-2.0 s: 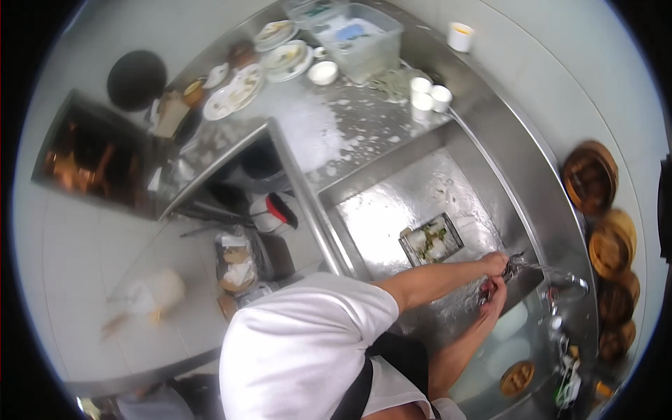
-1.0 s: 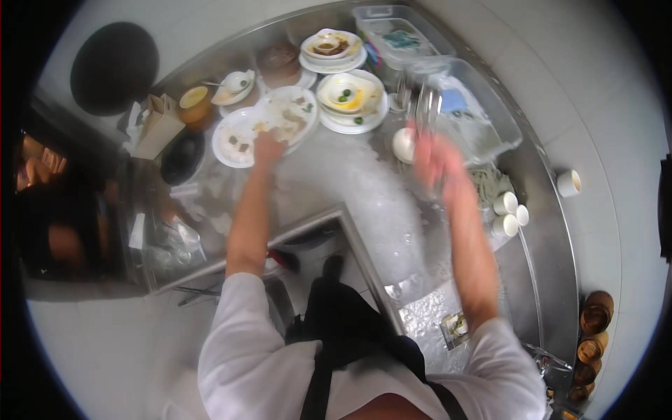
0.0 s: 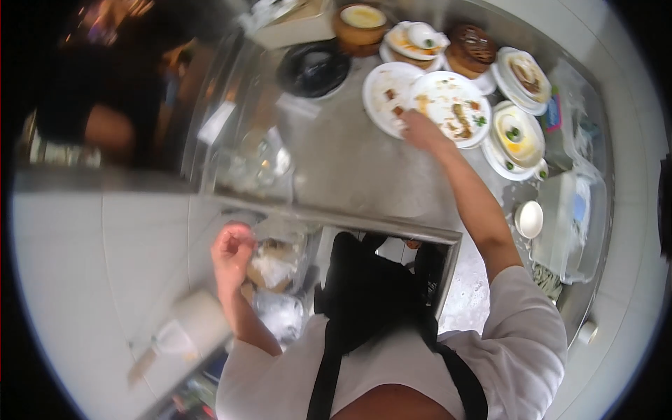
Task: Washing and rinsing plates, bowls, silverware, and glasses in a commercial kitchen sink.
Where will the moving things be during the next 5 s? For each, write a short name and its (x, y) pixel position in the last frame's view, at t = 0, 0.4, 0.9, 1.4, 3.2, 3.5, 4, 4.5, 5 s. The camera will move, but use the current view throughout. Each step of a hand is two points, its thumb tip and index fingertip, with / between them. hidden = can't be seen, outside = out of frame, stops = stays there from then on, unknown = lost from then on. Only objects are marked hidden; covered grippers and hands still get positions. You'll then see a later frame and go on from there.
round white plate: (450, 108) (450, 108) (450, 108) (450, 108) (450, 108) (447, 107) (478, 217) (437, 375) (463, 377)
round white plate: (391, 94) (391, 94) (391, 94) (391, 94) (396, 94) (389, 97) (389, 127) (480, 298) (454, 340)
small metal spoon: hidden hidden hidden (281, 159) (594, 123) hidden hidden hidden hidden
left hand: (245, 238)/(244, 232) (227, 243)/(220, 234) (211, 179)/(205, 162) (239, 243)/(222, 235) (394, 110)/(368, 104) (378, 120)/(367, 106) (360, 140)/(358, 131) (479, 299)/(487, 278) (453, 338)/(459, 327)
right hand: (406, 129)/(400, 122) (281, 255)/(286, 249) (279, 166)/(280, 167) (270, 139)/(275, 135) (558, 127)/(553, 125) (468, 129)/(474, 136) (499, 245)/(504, 236) (427, 385)/(426, 384) (455, 386)/(455, 382)

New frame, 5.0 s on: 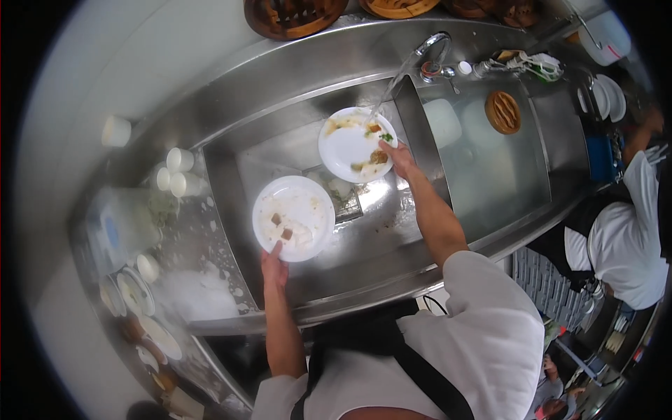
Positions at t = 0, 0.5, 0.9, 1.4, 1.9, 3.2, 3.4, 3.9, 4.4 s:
round white plate: (357, 144) (350, 126) (359, 109) (388, 137) (375, 140) (369, 140) (335, 143) (323, 149) hidden
round white plate: (294, 218) (295, 215) (293, 208) (293, 208) (293, 208) (410, 205) (387, 191) (376, 195) (367, 135)
left hand: (278, 243)/(270, 233) (284, 232)/(278, 228) (306, 228)/(297, 216) (281, 349)/(279, 346) (303, 372)/(302, 374) (345, 153)/(341, 156) (303, 147)/(298, 146) (357, 111)/(364, 104) (173, 298)/(176, 297)
right hand: (379, 144)/(378, 142) (373, 112)/(375, 110) (390, 101)/(391, 99) (397, 152)/(399, 155) (341, 175)/(345, 168) (430, 210)/(437, 203) (408, 194)/(410, 194) (390, 205)/(391, 204) (406, 93)/(399, 95)

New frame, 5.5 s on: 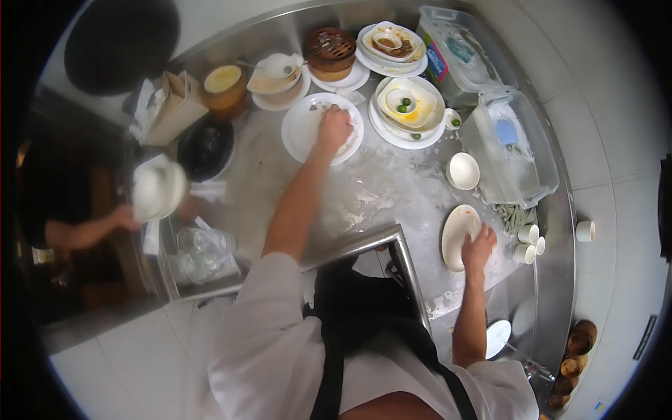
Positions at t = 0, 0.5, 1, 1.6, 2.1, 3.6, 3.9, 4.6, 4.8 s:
small cream bowl: hidden (261, 178) (261, 178) (244, 166) (287, 163) (470, 270) (482, 277) (492, 344) (493, 343)
square white dish: hidden (259, 177) (259, 177) (242, 164) (280, 163) (495, 308) (513, 321) stops
cream oval plate: hidden (271, 193) (271, 193) (281, 188) (292, 183) (488, 316) (506, 330) stops
metal fork: hidden (218, 168) (218, 168) (235, 158) (253, 148) (513, 288) (516, 312) stops
left hand: (349, 125)/(348, 119) (261, 340)/(250, 335) (201, 216)/(198, 206) (235, 187)/(222, 185) (273, 178)/(261, 166) (475, 280)/(473, 273) (492, 283)/(490, 280) (493, 335)/(499, 323) (499, 323)/(505, 317)
right hand: (472, 235)/(484, 224) (354, 98)/(348, 97) (267, 314)/(260, 309) (252, 178)/(251, 151) (294, 174)/(317, 151) (507, 335)/(504, 333) (520, 359)/(521, 352) (488, 345)/(495, 341) (486, 347)/(491, 343)

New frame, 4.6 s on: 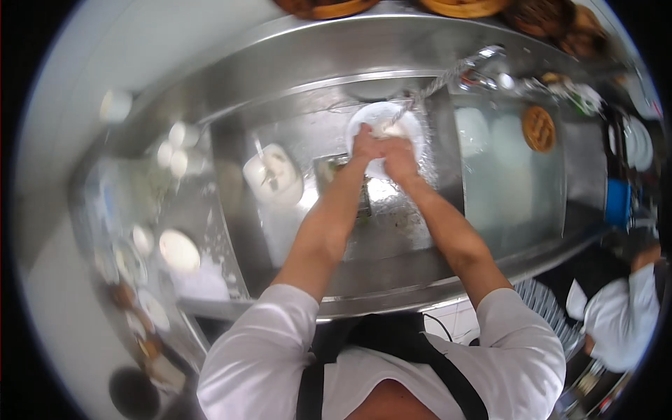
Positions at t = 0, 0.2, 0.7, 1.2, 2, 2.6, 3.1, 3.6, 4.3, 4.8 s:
small cream bowl: (391, 133) (394, 125) (338, 130) (314, 129) stops
square white dish: (270, 171) (270, 171) (270, 171) (270, 171) (226, 224) (339, 147) (392, 142) (391, 244) stops
cream oval plate: (282, 189) (282, 189) (282, 189) (282, 189) (282, 189) (282, 189) (282, 189) (253, 192) (363, 155) (326, 238)
metal fork: (262, 161) (262, 161) (278, 141) (372, 138) (124, 308) hidden hidden hidden hidden hidden
left hand: (363, 141)/(347, 127) (326, 145)/(317, 134) (281, 161)/(282, 161) (333, 132)/(331, 129) (267, 199)/(251, 197) (343, 155)/(337, 146) (378, 156)/(375, 145) (275, 196)/(259, 207) (347, 185)/(343, 178) (272, 212)/(257, 205)
right hand: (373, 157)/(369, 142) (392, 145)/(389, 134) (336, 147)/(328, 134) (375, 136)/(371, 136) (131, 276)/(140, 273) (391, 107)/(383, 110) (418, 138)/(418, 130) (401, 130)/(398, 135) (397, 140)/(395, 138) (358, 221)/(351, 207)

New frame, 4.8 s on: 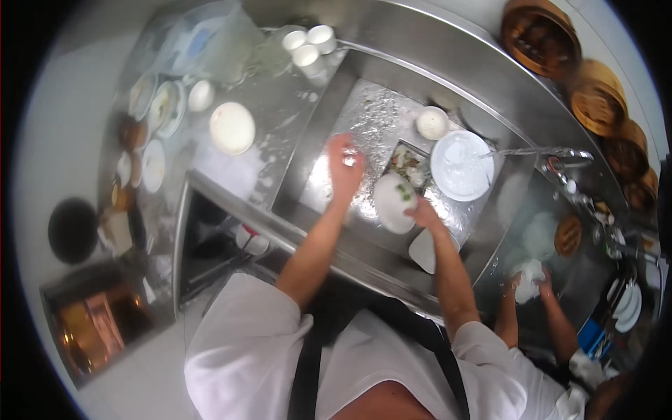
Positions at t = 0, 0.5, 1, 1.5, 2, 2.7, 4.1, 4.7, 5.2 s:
cream oval plate: (232, 128) (304, 105) (477, 156) (399, 217) hidden hidden (397, 217) stops
cream oval plate: (396, 203) (397, 218) (397, 218) hidden hidden hidden hidden hidden hidden
bunch of clear drinking glasses: hidden hidden hidden hidden (165, 275) (161, 246) (488, 166) (475, 158) (484, 162)
left hand: (357, 151)/(349, 136) (288, 116)/(290, 110) (411, 162)/(400, 138) (366, 196)/(369, 177) (164, 296)/(154, 298) (161, 259)/(146, 255) (161, 232)/(153, 230) (245, 196)/(236, 176) (262, 203)/(263, 197)
right hand: (404, 212)/(405, 198) (524, 172)/(513, 165) (470, 164)/(469, 161) (418, 202)/(415, 195) (222, 181)/(220, 176) (155, 242)/(153, 250) (471, 172)/(474, 157) (469, 161)/(477, 153) (477, 152)/(488, 155)

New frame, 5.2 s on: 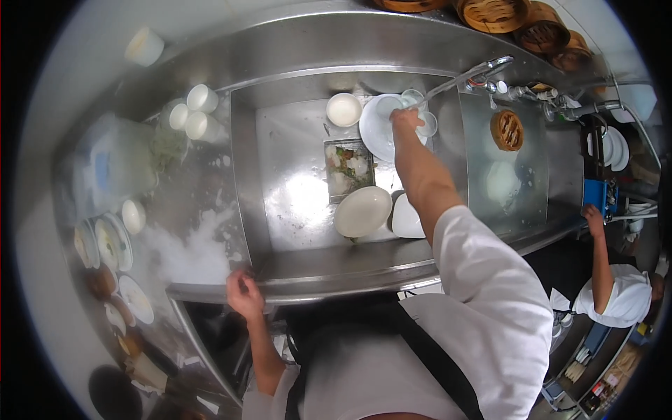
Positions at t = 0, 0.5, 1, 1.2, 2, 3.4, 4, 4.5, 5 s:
bunch of clear drinking glasses: (410, 115) (423, 115) (401, 131) (349, 144) (163, 205) (168, 202) stops
small white bowl: (133, 216) (133, 216) (133, 216) (133, 216) (133, 216) (297, 175) (397, 112) (379, 120) (343, 108)
left hand: (246, 277)/(243, 271) (245, 277)/(244, 273) (246, 280)/(243, 275) (242, 281)/(236, 274) (202, 357)/(184, 353) (225, 324)/(227, 322) (342, 206)/(339, 197) (328, 214)/(327, 206) (298, 239)/(296, 230)
right hand: (398, 112)/(409, 108) (408, 103)/(413, 102) (401, 130)/(399, 124) (350, 149)/(339, 138) (146, 225)/(124, 220) (312, 198)/(316, 177) (399, 130)/(396, 124) (365, 133)/(369, 123) (345, 129)/(343, 125)

